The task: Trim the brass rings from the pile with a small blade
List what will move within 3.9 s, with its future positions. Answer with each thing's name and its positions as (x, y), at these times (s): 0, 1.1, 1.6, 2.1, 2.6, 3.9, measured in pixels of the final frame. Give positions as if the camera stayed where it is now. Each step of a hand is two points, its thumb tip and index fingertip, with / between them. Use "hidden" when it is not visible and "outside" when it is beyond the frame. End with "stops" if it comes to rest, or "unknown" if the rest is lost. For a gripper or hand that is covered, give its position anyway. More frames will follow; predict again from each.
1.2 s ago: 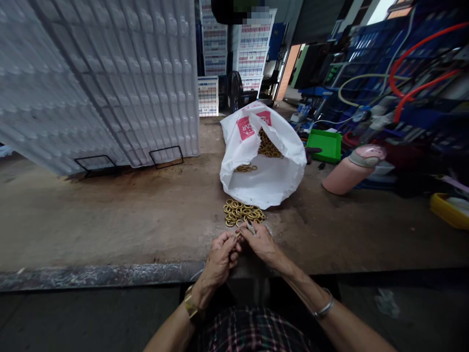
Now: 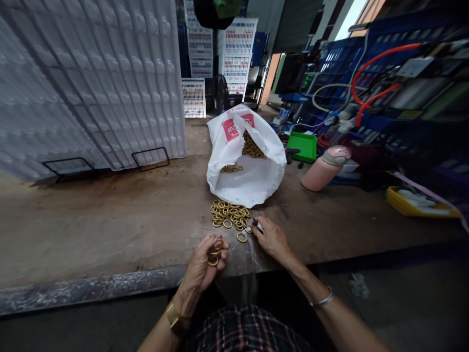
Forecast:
small trimming blade: (257, 225) (248, 227) (246, 231) (246, 235) (237, 240) (244, 224)
left hand: (217, 235)/(220, 238) (235, 238)/(240, 236) (237, 235)/(238, 242) (233, 233)/(234, 241) (233, 233)/(233, 240) (199, 225)/(196, 234)
right hand: (254, 226)/(253, 225) (238, 232)/(238, 232) (236, 231)/(237, 238) (241, 233)/(236, 237) (243, 243)/(234, 241) (252, 228)/(243, 219)

